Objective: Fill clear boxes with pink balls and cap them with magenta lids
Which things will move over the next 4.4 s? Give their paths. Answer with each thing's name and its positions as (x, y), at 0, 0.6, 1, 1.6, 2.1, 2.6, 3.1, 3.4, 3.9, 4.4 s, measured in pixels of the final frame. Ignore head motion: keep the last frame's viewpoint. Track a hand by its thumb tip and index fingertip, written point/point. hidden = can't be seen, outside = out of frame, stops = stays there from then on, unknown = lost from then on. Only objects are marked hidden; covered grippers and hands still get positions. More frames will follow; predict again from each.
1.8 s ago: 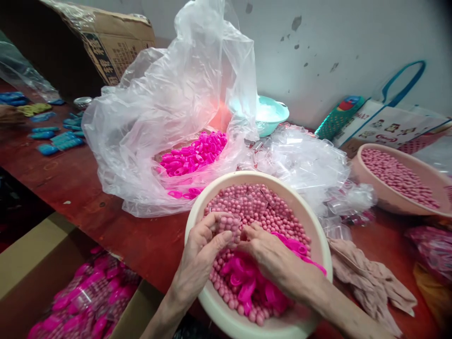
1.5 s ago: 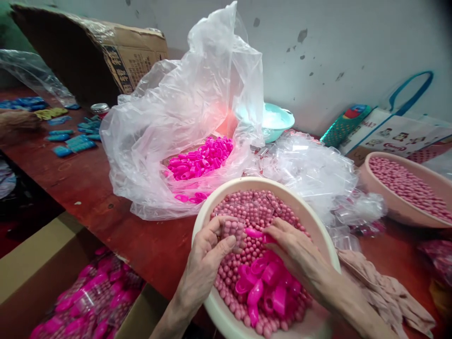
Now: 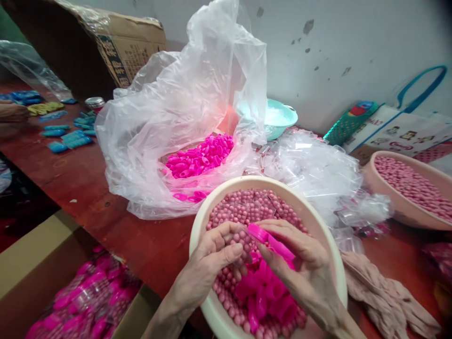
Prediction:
clear box of pink balls: (239, 246) (240, 251) (239, 248) (237, 246) (236, 245) (235, 245) (231, 246) (228, 246) (225, 245) (224, 246)
magenta flip lid: (267, 239) (259, 240) (254, 239) (249, 235) (247, 233) (243, 229) (242, 234) (239, 235) (238, 233) (233, 235)
left hand: (245, 245)/(248, 235) (245, 249)/(248, 240) (242, 246)/(244, 233) (246, 247)/(249, 241) (240, 246)/(245, 236) (239, 243)/(241, 233) (238, 245)/(241, 234) (239, 244)/(243, 235) (236, 242)/(238, 228) (234, 241)/(236, 222)
right hand: (264, 248)/(257, 230) (264, 255)/(260, 232) (270, 256)/(261, 234) (271, 257)/(257, 235) (262, 250)/(256, 231) (257, 241)/(252, 224) (257, 253)/(251, 232) (260, 256)/(245, 234) unknown

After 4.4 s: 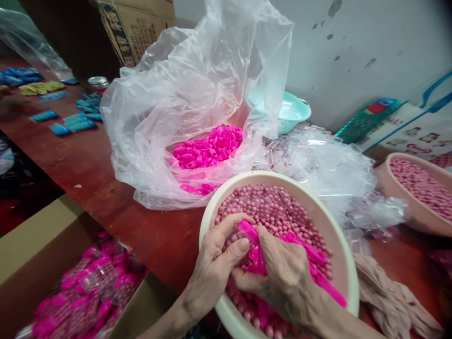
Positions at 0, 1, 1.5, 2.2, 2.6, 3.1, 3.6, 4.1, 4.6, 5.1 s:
clear box of pink balls: (238, 242) (241, 249) (125, 263) hidden hidden hidden hidden hidden hidden hidden
magenta flip lid: (249, 232) (248, 230) (117, 238) hidden hidden hidden hidden hidden hidden hidden
clear box of pink balls: hidden hidden hidden (247, 243) (251, 245) (253, 252) (247, 239) (245, 241) (255, 243) (250, 246)
left hand: (249, 238)/(251, 218) (249, 236)/(253, 215) (134, 249)/(114, 231) (230, 255)/(226, 226) (252, 243)/(253, 227) (258, 250)/(261, 232) (257, 244)/(252, 221) (253, 244)/(252, 227) (261, 246)/(264, 232) (261, 247)/(265, 231)
right hand: (240, 258)/(244, 239) (244, 257)/(247, 233) (270, 230)/(268, 212) (242, 255)/(261, 261) (267, 249)/(262, 246) (269, 251)/(268, 258) (274, 262)/(257, 253) (280, 246)/(278, 258) (274, 237)/(271, 237) (280, 227)/(279, 223)

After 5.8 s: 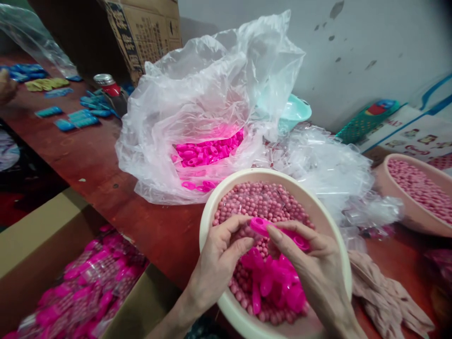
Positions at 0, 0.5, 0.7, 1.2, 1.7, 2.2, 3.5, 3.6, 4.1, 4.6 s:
magenta flip lid: (266, 229) (261, 228) (262, 233) (268, 241) (263, 241) (257, 238) (257, 232) (258, 229) (259, 222) (266, 230)
left hand: (257, 236)/(262, 218) (254, 239)/(258, 222) (253, 239)/(256, 220) (256, 245)/(264, 227) (255, 247)/(261, 230) (252, 241)/(260, 222) (246, 234)/(249, 215) (248, 234)/(251, 215) (248, 233)/(250, 214) (263, 248)/(263, 230)
right hand: (271, 231)/(269, 233) (276, 241)/(262, 236) (278, 246)/(259, 226) (287, 254)/(269, 241) (291, 258)/(269, 250) (246, 250)/(264, 255) (245, 257)/(246, 224) (246, 254)/(245, 226) (266, 241)/(259, 217) (271, 237)/(275, 216)

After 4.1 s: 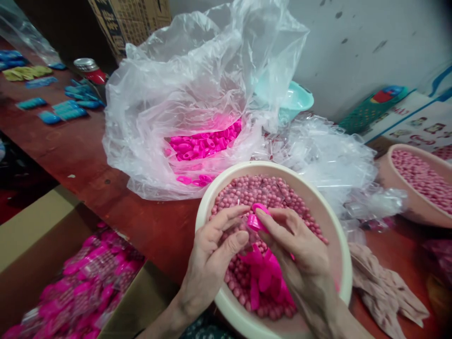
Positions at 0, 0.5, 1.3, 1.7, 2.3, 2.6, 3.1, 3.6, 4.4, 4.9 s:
clear box of pink balls: (246, 232) (240, 237) (247, 241) (248, 239) (246, 239) (245, 237) (246, 238) (244, 236) (246, 238) (241, 240)
magenta flip lid: (257, 218) (264, 227) (270, 234) (268, 231) (263, 233) (262, 231) (261, 231) (256, 228) (253, 218) (246, 219)
left hand: (246, 230)/(247, 210) (261, 247)/(261, 227) (264, 250)/(266, 249) (261, 245)/(263, 244) (258, 241)/(257, 249) (257, 237)/(257, 245) (257, 237)/(260, 243) (255, 233)/(260, 213) (249, 222)/(252, 202) (242, 224)/(244, 206)
right hand: (265, 238)/(257, 214) (270, 235)/(275, 213) (270, 245)/(269, 236) (269, 240)/(267, 230) (267, 242)/(269, 252) (267, 239)/(258, 240) (269, 232)/(253, 236) (243, 259)/(252, 232) (235, 258)/(255, 214) (234, 255)/(246, 220)

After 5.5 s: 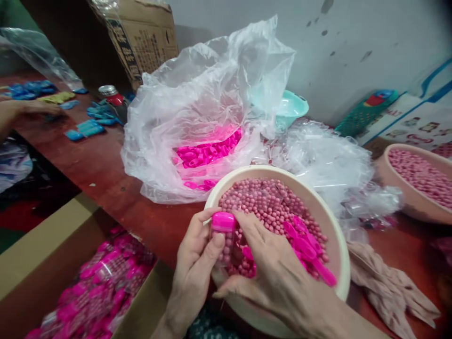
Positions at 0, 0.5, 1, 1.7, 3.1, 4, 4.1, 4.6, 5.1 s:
clear box of pink balls: (223, 244) (189, 290) hidden hidden hidden hidden hidden hidden hidden
magenta flip lid: (223, 222) (189, 268) hidden hidden hidden hidden hidden hidden hidden
clear box of pink balls: hidden hidden (242, 209) (251, 228) (252, 222) (252, 229) (253, 231) (249, 232) (247, 230)
magenta flip lid: hidden hidden hidden hidden (273, 217) (265, 224) (266, 225) (263, 227) (260, 224)
right hand: (218, 288)/(229, 223) (191, 308)/(205, 269) (244, 216)/(247, 224) (268, 228)/(259, 231) (278, 217)/(266, 215) (282, 243)/(269, 213) (281, 242)/(268, 214) (282, 248)/(270, 218) (264, 239)/(262, 206)

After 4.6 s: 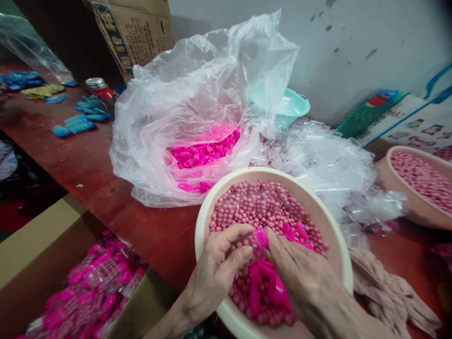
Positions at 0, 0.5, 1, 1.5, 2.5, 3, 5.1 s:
clear box of pink balls: (246, 244) (244, 242) (240, 246) (240, 247) (239, 246) (237, 249) hidden
magenta flip lid: (262, 239) (258, 237) (254, 242) (251, 240) (248, 230) (245, 233) hidden
left hand: (252, 251)/(255, 233) (254, 240)/(259, 239) (252, 243)/(256, 235) (250, 239)/(260, 233) (241, 232)/(248, 216) (243, 234)/(253, 226) unknown
right hand: (282, 262)/(270, 231) (262, 252)/(261, 218) (259, 254)/(255, 221) (234, 263)/(252, 259) (233, 260)/(249, 239) (224, 258)/(246, 247) (229, 215)/(227, 218)

